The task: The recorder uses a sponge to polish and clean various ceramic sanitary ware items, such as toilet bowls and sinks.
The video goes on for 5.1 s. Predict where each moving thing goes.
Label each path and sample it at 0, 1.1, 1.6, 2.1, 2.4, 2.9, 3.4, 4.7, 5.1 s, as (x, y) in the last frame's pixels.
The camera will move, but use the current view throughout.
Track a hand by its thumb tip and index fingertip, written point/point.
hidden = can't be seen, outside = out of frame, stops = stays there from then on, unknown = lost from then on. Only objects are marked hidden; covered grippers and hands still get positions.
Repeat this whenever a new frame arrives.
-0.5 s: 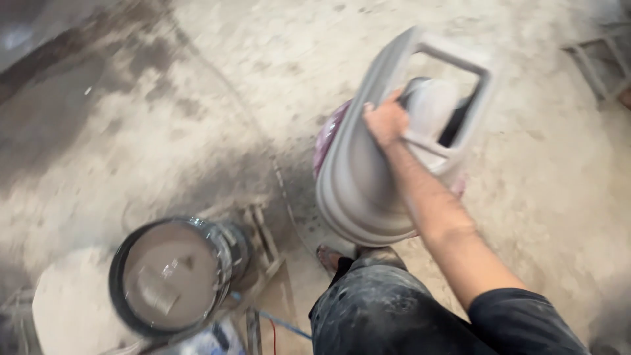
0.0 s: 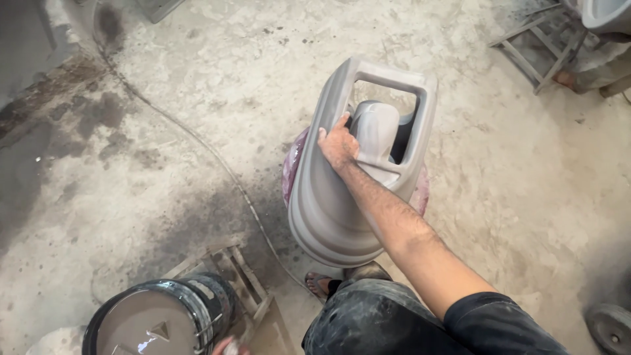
gray ceramic toilet bowl: (361, 166) (355, 166) (357, 162) (357, 163) (358, 163) (356, 163) (355, 162) (345, 159) (354, 156)
small white chalk piece: hidden (289, 257) (308, 216) (310, 232) (296, 232) (297, 238) (324, 248) hidden hidden
right hand: (321, 130)/(351, 112) (318, 133)/(358, 118) (320, 133)/(360, 120) (323, 132)/(361, 120) (323, 131)/(361, 120) (322, 132)/(362, 120) (321, 133)/(361, 117) (307, 160)/(318, 126) (328, 183)/(322, 148)

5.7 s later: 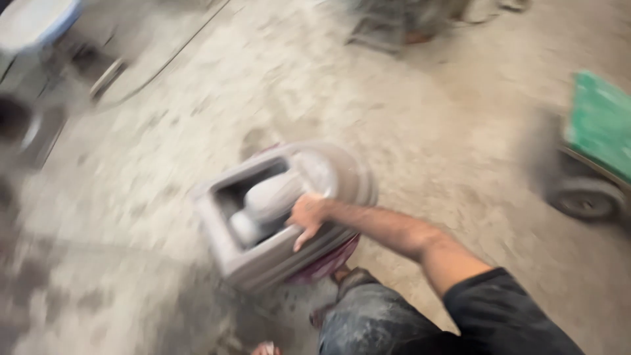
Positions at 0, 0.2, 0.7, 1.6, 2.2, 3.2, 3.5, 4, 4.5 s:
gray ceramic toilet bowl: (284, 212) (299, 198) (282, 202) (264, 213) (261, 214) (257, 211) (260, 204) (259, 209) (277, 210)
small white chalk piece: hidden (253, 334) (272, 299) hidden hidden hidden hidden hidden hidden
right hand: (299, 250)/(297, 223) (322, 243)/(320, 216) (324, 249)/(311, 222) (317, 261)/(306, 232) (309, 260)/(302, 230) (304, 258)/(298, 227) (314, 244)/(304, 214) (309, 244)/(304, 214) (298, 278)/(300, 239)

